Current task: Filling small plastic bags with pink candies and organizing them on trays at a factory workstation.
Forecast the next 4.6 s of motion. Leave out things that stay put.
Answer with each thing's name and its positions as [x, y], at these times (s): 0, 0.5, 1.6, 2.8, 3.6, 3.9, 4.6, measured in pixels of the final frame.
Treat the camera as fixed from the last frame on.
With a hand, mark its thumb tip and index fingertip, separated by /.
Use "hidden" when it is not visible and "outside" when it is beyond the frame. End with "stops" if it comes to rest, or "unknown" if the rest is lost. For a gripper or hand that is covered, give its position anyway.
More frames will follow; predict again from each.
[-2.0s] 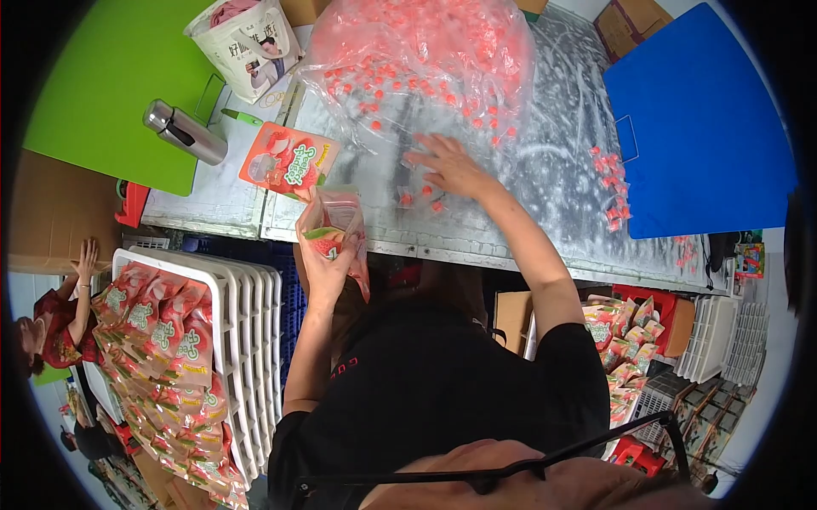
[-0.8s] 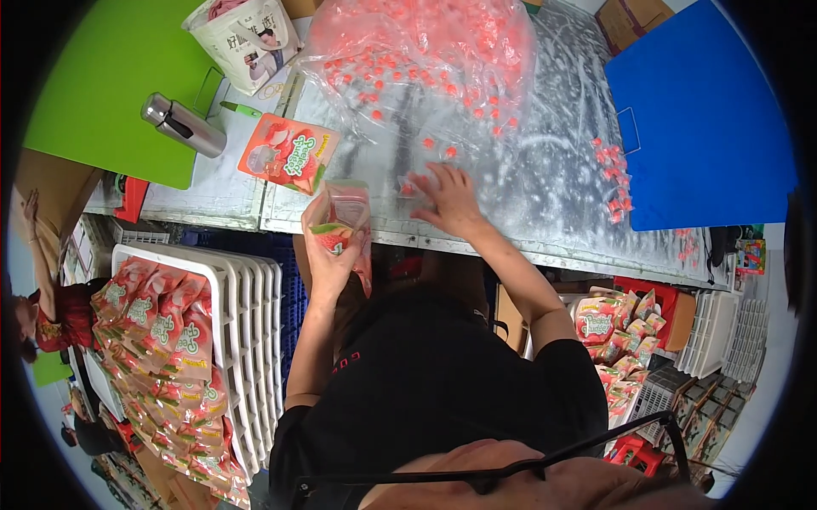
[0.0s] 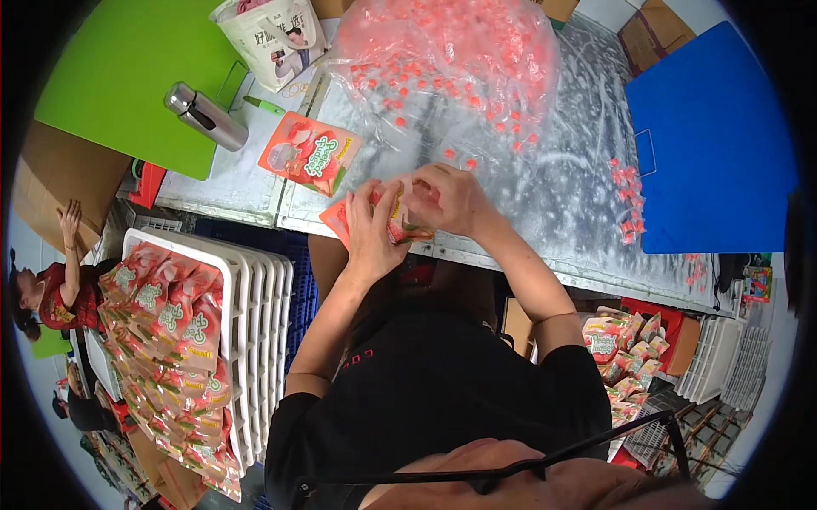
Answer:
red printed candy pouch: [380, 217] [407, 201] [360, 216] [407, 199] [409, 177] [397, 186] [423, 227]
handful of pink wrapped candies: hidden hidden [438, 168] [483, 149] hidden hidden hidden
left hand: [407, 235]/[397, 184] [424, 225]/[413, 168] [380, 236]/[348, 194] [421, 226]/[397, 167] [434, 201]/[381, 148] [429, 221]/[354, 171] [438, 234]/[438, 203]
right hand: [409, 197]/[421, 184] [433, 135]/[417, 136] [422, 173]/[421, 152] [488, 125]/[483, 132] [480, 148]/[454, 141] [438, 203]/[432, 188] [451, 231]/[446, 233]

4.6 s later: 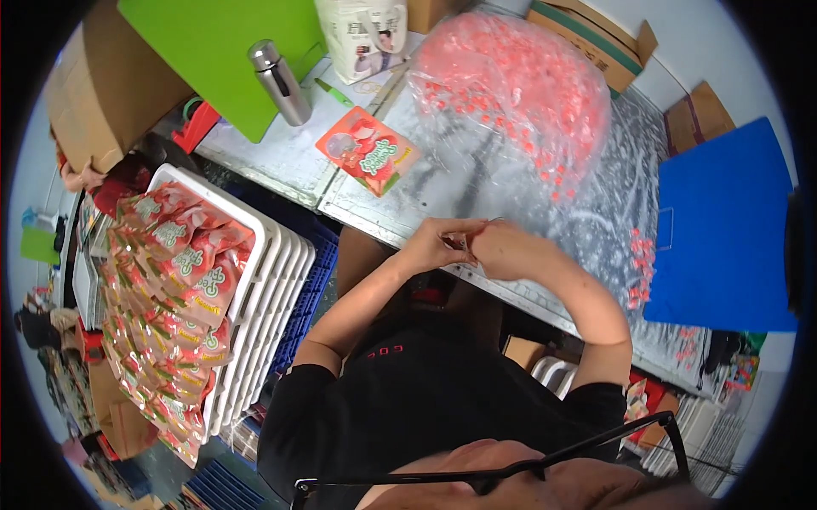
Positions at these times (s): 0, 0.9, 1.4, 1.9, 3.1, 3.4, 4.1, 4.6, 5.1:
red printed candy pouch: [462, 245] [468, 263] [460, 252] [456, 257] [466, 257] [469, 255] [497, 274] [593, 445] [605, 416]
left hand: [474, 256]/[481, 227] [467, 245]/[466, 241] [452, 232]/[456, 229] [449, 234]/[451, 233] [452, 230]/[464, 231] [451, 223]/[467, 231] [470, 254]/[485, 245] [427, 175]/[423, 152] [400, 171]/[390, 158]
right hand: [488, 255]/[482, 256] [505, 231]/[500, 223] [484, 232]/[481, 227] [495, 236]/[493, 238] [493, 234]/[489, 225] [505, 230]/[500, 221] [536, 262]/[530, 258] [597, 453]/[599, 454] [614, 410]/[623, 411]

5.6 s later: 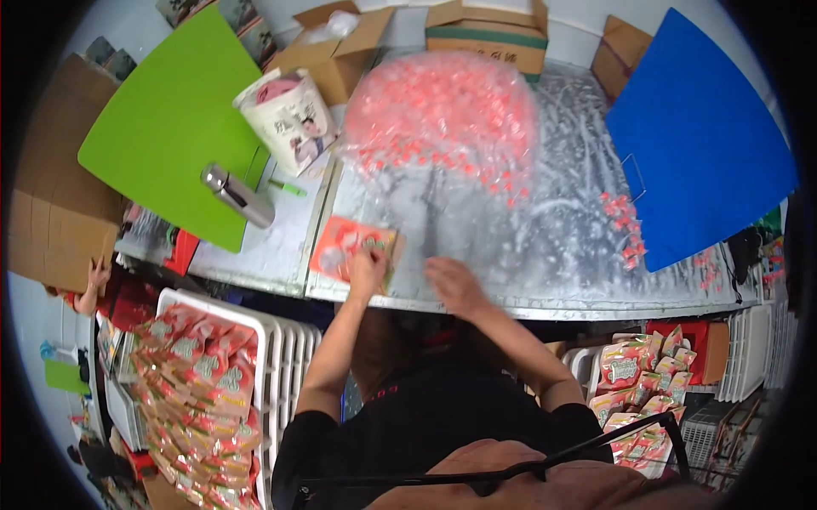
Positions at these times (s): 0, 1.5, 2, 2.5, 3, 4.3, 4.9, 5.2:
red printed candy pouch: [356, 251] [399, 268] [385, 270] [369, 300] [385, 300] [401, 296] [427, 266] [433, 264]
flat red printed candy pouch: [354, 252] [374, 263] stops
handful of pink wrapped candies: hidden hidden hidden [416, 160] [457, 229] [464, 269] [455, 242] hidden
left hand: [381, 254]/[378, 256] [442, 273]/[437, 269] [397, 284]/[417, 235] [370, 316]/[363, 283] [384, 318]/[379, 289] [402, 315]/[396, 272] [440, 289]/[427, 245] [442, 285]/[428, 243]
right hand: [437, 282]/[429, 268] [415, 303]/[403, 288] [404, 283]/[403, 274] [400, 169]/[399, 150] [455, 254]/[446, 226] [454, 278]/[451, 262] [469, 224]/[462, 223] [459, 235]/[452, 231]

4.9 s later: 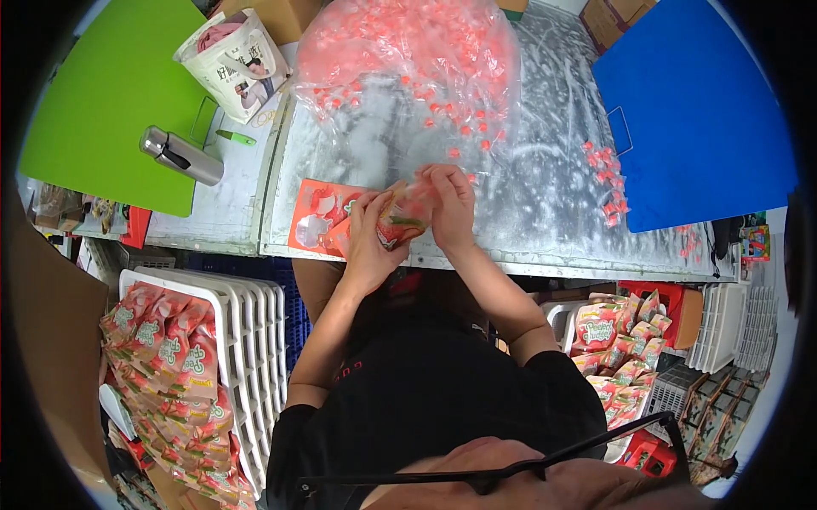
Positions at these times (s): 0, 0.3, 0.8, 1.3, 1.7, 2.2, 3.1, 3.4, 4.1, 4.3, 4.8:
red printed candy pouch: [389, 219] [395, 218] [377, 227] [381, 236] [364, 236] [362, 235] [389, 220] [394, 217] [372, 205] [361, 217] [360, 226]
handful of pink wrapped candies: hidden hidden [470, 132] [451, 195] [447, 209] [447, 209] [445, 184] [415, 195] hidden hidden hidden
handful of pink wrapped candies: hidden hidden hidden hidden hidden hidden hidden hidden [438, 107] [433, 98] [441, 159]
left hand: [406, 241]/[391, 193] [407, 238]/[391, 192] [390, 240]/[369, 197] [391, 247]/[369, 204] [379, 246]/[354, 201] [375, 249]/[350, 205] [404, 240]/[388, 190] [410, 239]/[387, 188] [390, 226]/[355, 175] [378, 234]/[339, 187] [373, 247]/[338, 199]
right hand: [439, 171]/[430, 170] [427, 184]/[418, 179] [433, 153]/[456, 123] [431, 199]/[437, 170] [482, 188]/[475, 170] [473, 184]/[476, 164] [455, 165]/[446, 169] [427, 173]/[418, 167] [419, 129]/[414, 121] [418, 108]/[426, 89] [473, 147]/[464, 136]

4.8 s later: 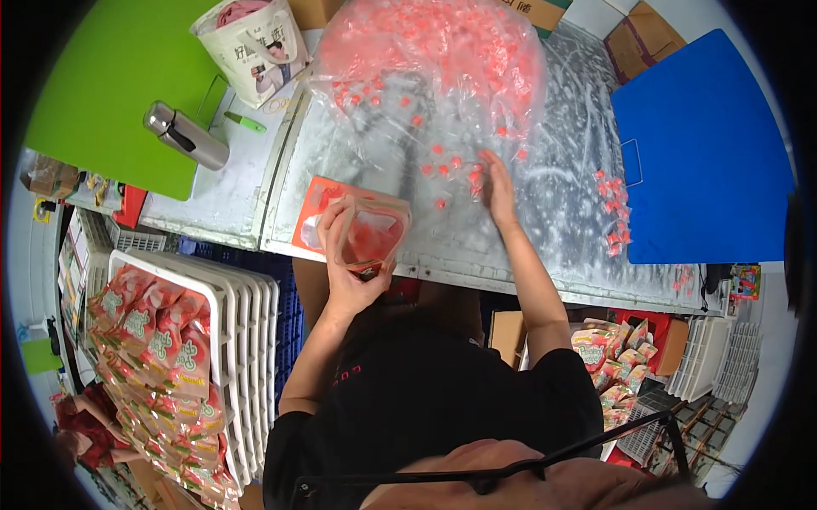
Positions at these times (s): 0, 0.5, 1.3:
red printed candy pouch: [374, 237] [360, 241] [359, 244]
handful of pink wrapped candies: [456, 172] [454, 176] [452, 218]
left hand: [385, 259]/[355, 208] [380, 269]/[348, 224] [379, 271]/[347, 227]
right hand: [490, 165]/[481, 152] [459, 189]/[465, 162] [488, 205]/[484, 187]

